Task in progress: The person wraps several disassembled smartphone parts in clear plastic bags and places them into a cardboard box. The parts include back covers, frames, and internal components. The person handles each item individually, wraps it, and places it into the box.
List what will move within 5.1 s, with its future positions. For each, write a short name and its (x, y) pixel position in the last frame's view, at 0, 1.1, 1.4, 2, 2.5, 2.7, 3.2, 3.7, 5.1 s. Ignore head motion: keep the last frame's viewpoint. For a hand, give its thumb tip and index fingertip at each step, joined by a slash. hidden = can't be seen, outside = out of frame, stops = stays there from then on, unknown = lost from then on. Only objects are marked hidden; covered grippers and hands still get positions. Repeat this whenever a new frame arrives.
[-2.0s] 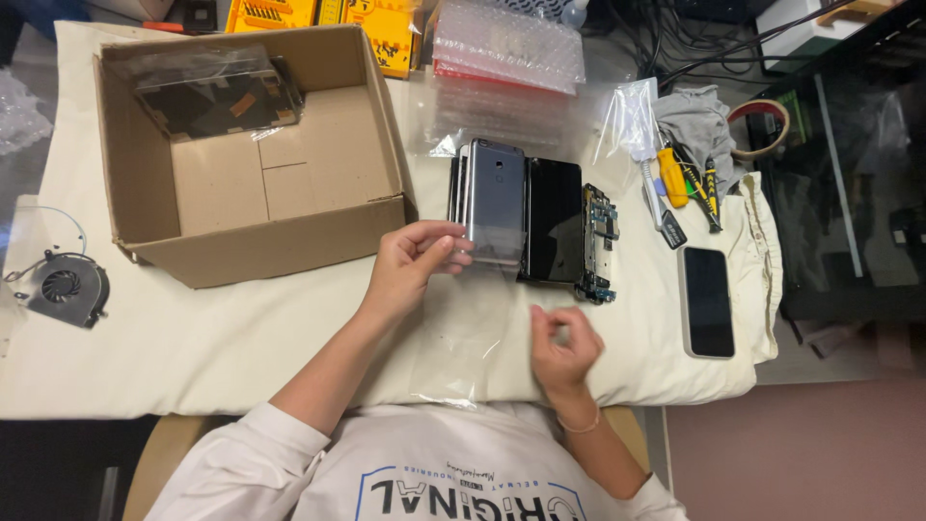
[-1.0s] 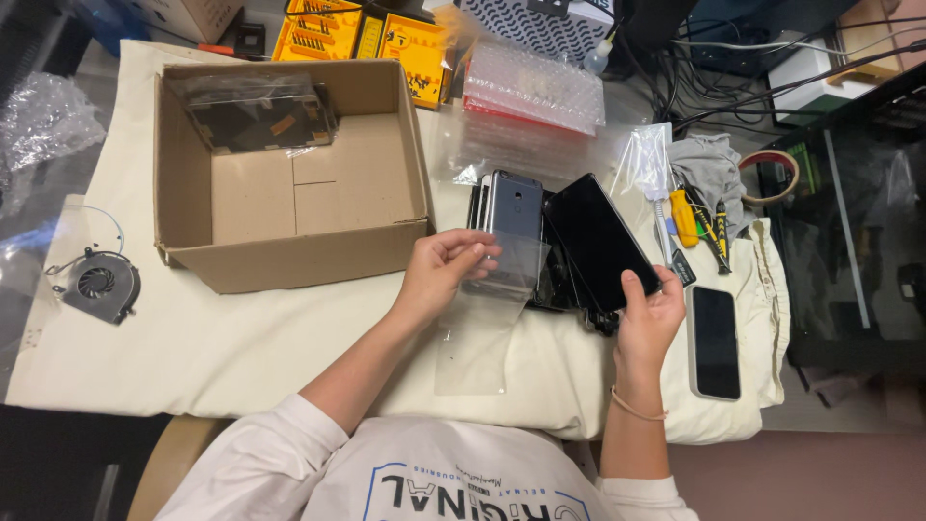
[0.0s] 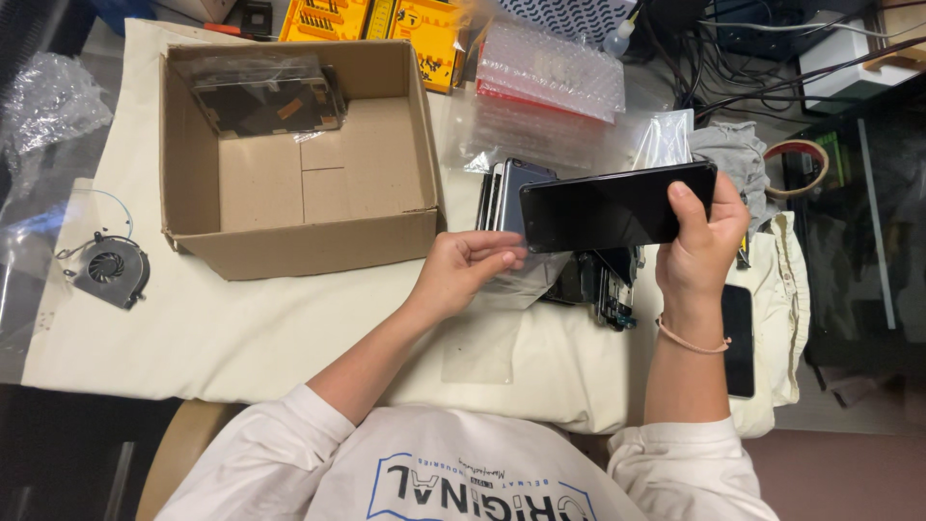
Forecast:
black phone screen panel: (618, 208) (572, 244) (574, 257) (549, 276) (517, 267) (512, 276) (496, 281) (498, 290) (494, 309)
clear plastic bag: (489, 311) (474, 318) (511, 291) (517, 300) (483, 313) (483, 317) (471, 319) (477, 317) (471, 329)
left hand: (513, 258)/(519, 235) (525, 277)/(527, 243) (516, 279)/(524, 253) (530, 287)/(537, 263) (491, 259)/(491, 234) (491, 265)/(491, 239) (489, 275)/(488, 253) (488, 283)/(492, 260) (478, 306)/(481, 303)
right hand: (679, 181)/(687, 183) (587, 221)/(588, 205) (602, 255)/(600, 240) (566, 268)/(559, 253) (535, 275)/(543, 253) (533, 273)/(540, 252) (513, 281)/(521, 260) (519, 292)/(527, 269) (514, 316)/(512, 302)

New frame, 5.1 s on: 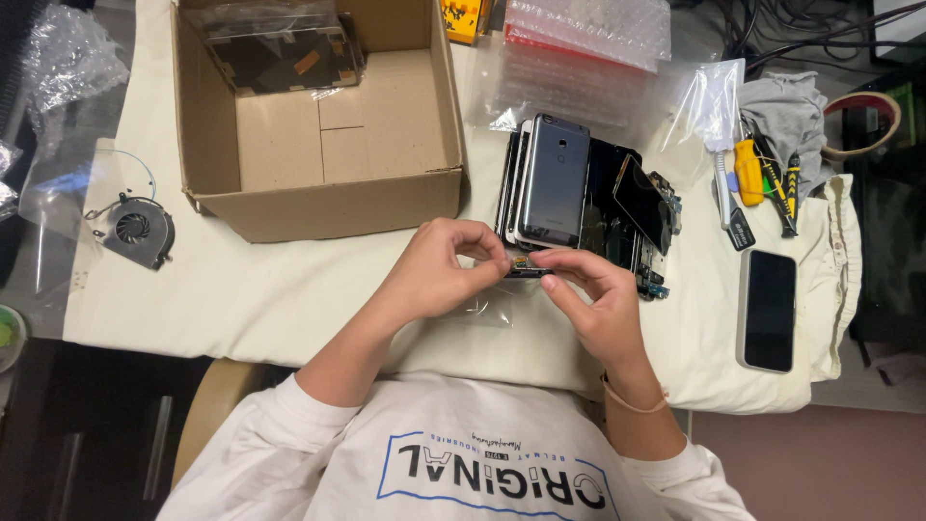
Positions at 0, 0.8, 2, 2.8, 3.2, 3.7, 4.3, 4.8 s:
black phone screen panel: (521, 271) (524, 276) (504, 280) (498, 267) (507, 259) (507, 264) (482, 263) (490, 265)
clear plastic bag: (495, 292) (511, 288) (511, 273) (497, 257) (518, 246) (520, 242) (485, 263) (490, 258)
left hand: (502, 268)/(506, 265) (503, 252)/(495, 255) (486, 248)/(490, 241) (471, 279)/(470, 229) (473, 262)/(477, 251) (472, 244)/(426, 157) (486, 255)/(485, 242) (442, 244)/(444, 224)
right hand: (540, 279)/(538, 264) (553, 279)/(555, 272) (581, 253)/(588, 244) (529, 278)/(534, 258) (555, 254)/(548, 252) (549, 250)/(569, 218) (573, 268)/(590, 233) (579, 245)/(569, 238)

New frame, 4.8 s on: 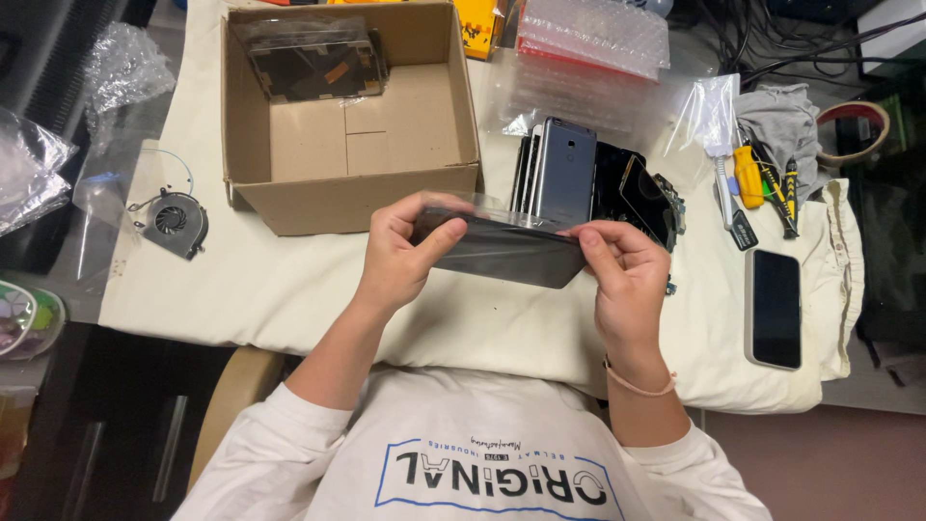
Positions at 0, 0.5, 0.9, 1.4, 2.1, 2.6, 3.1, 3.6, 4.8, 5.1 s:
black phone screen panel: (506, 250) (485, 229) (390, 119) (341, 78) (328, 75) (318, 77) stops
clear plastic bag: (506, 243) (485, 224) (390, 115) (340, 72) (328, 68) (316, 70) stops
clear plastic bag: hidden hidden hidden hidden hidden hidden (588, 96) (603, 85) (524, 287) (524, 280)
left hand: (465, 221)/(467, 204) (426, 188)/(436, 185) (307, 91)/(315, 84) (244, 58)/(273, 58) (266, 38)/(279, 25) (479, 84)/(490, 47) (522, 57)/(513, 50) (519, 59)/(511, 53) (545, 245)/(556, 201) (525, 216)/(545, 204)
right hand: (590, 230)/(580, 225) (559, 192)/(554, 190) (433, 73)/(432, 72) (363, 44)/(361, 48) (372, 42)/(371, 9) (601, 82)/(609, 57) (667, 99)/(681, 100) (689, 109)/(722, 104) (552, 230)/(539, 199) (641, 189)/(660, 139)

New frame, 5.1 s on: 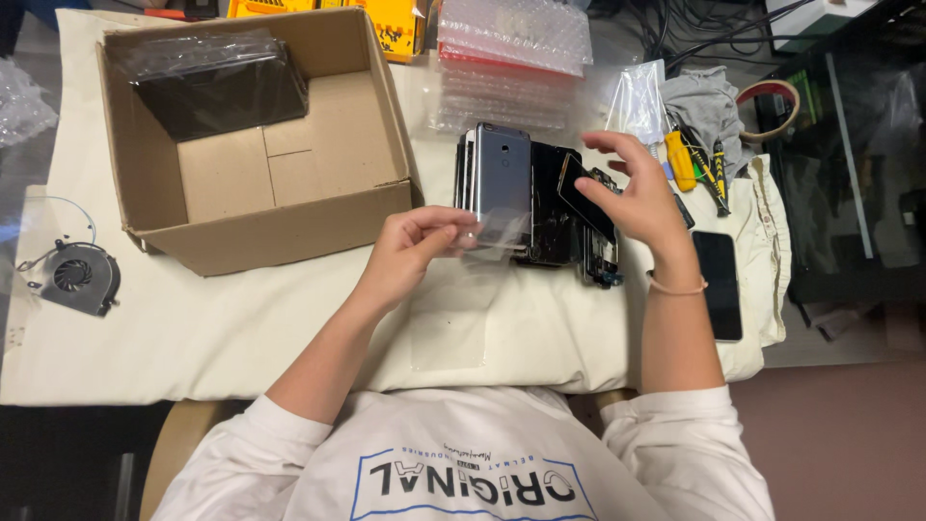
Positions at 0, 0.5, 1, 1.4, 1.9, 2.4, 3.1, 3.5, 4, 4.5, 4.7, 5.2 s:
phone display with orange flex cable: (586, 197) (605, 194) (684, 155) (625, 155) (572, 174) (576, 175) (556, 182) (546, 184) (528, 210) (507, 195) (502, 194) (480, 241)
clear plastic bag: (463, 294) (464, 280) (473, 276) (463, 281) (456, 299) (453, 303) (461, 305) (460, 305) (464, 297) (459, 282) stops
left hand: (456, 228)/(475, 213) (456, 213)/(467, 203) (466, 220)/(478, 213) (474, 230)/(480, 208) (478, 240)/(482, 212) (472, 234)/(484, 209) (480, 245)/(481, 211) (469, 234)/(475, 204) (458, 219)/(474, 197) (458, 217)/(453, 187) stops
right hand: (570, 187)/(582, 135) (584, 197)/(606, 134) (746, 143)/(701, 122) (637, 139)/(642, 107) (574, 159)/(571, 132) (575, 160)/(571, 143) (542, 175)/(535, 160) (532, 174)/(539, 152) (514, 196)/(520, 183) (497, 214)/(506, 189) (507, 211)/(514, 197) (505, 213)/(511, 196)

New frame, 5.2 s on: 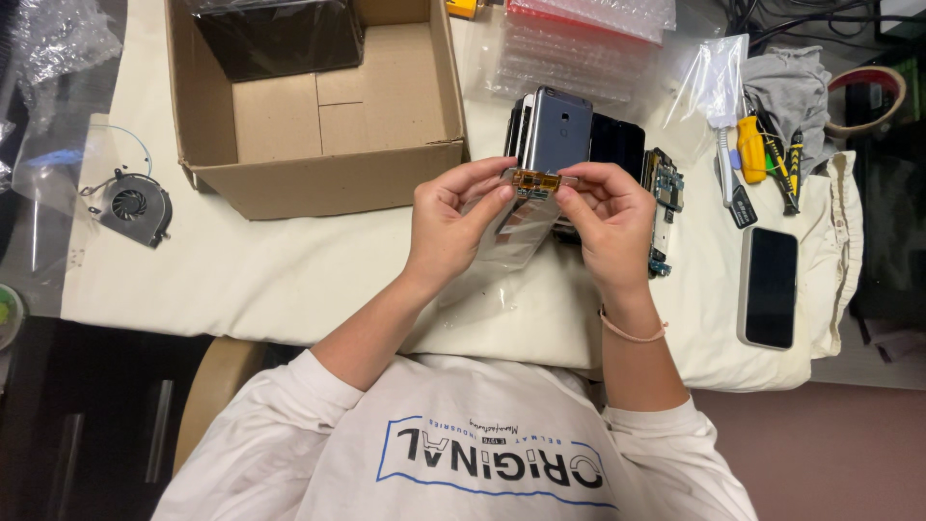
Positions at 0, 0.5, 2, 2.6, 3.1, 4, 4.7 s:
phone display with orange flex cable: (521, 217) (497, 232) (472, 317) (474, 311) (479, 275) (528, 212) (546, 209)
clear plastic bag: (499, 260) (491, 275) (469, 327) (471, 318) (475, 283) (545, 160) (547, 194)
left hand: (514, 191)/(509, 155) (493, 218)/(491, 172) (466, 282)/(478, 277) (468, 280)/(470, 235) (478, 236)/(481, 220) (515, 187)/(524, 155) (492, 153)/(513, 150)
right hand: (558, 187)/(567, 169) (535, 210)/(533, 204) (498, 297)/(507, 293) (500, 284)/(503, 283) (516, 251)/(535, 215) (625, 100)/(630, 102) (604, 156)/(613, 160)

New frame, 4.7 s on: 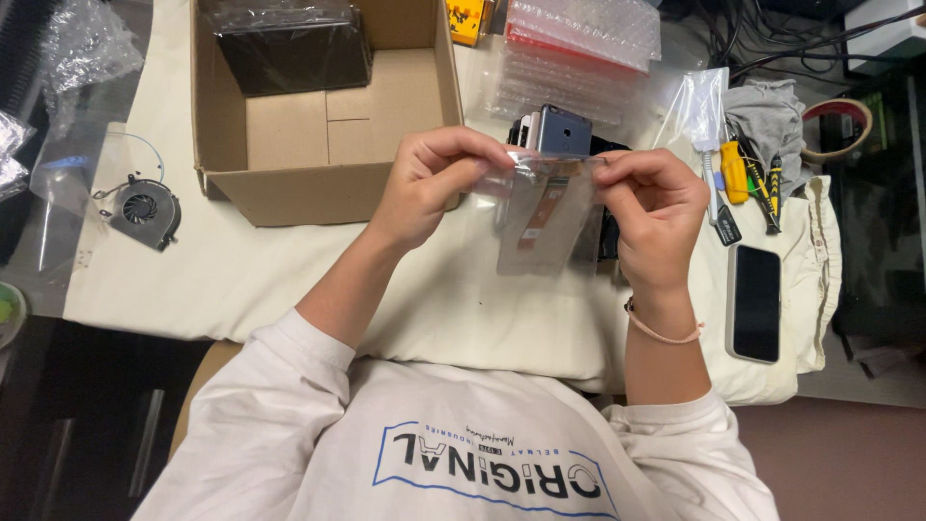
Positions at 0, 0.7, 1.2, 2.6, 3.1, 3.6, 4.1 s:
phone display with orange flex cable: (544, 217) (510, 211) (501, 227) (520, 214) (521, 205) (431, 153) (295, 60)
clear plastic bag: (546, 203) (507, 211) (510, 232) (523, 219) (524, 206) (427, 150) (294, 52)
left hand: (496, 164)/(515, 161) (507, 185)/(522, 154) (468, 172)/(469, 127) (491, 188)/(502, 154) (464, 173)/(475, 162) (408, 167)/(415, 104) (260, 40)/(277, 43)
right hand: (597, 170)/(606, 174) (545, 201)/(567, 144) (564, 228)/(557, 229) (611, 196)/(606, 190) (611, 176)/(605, 176) (475, 100)/(476, 96) (348, 33)/(342, 35)

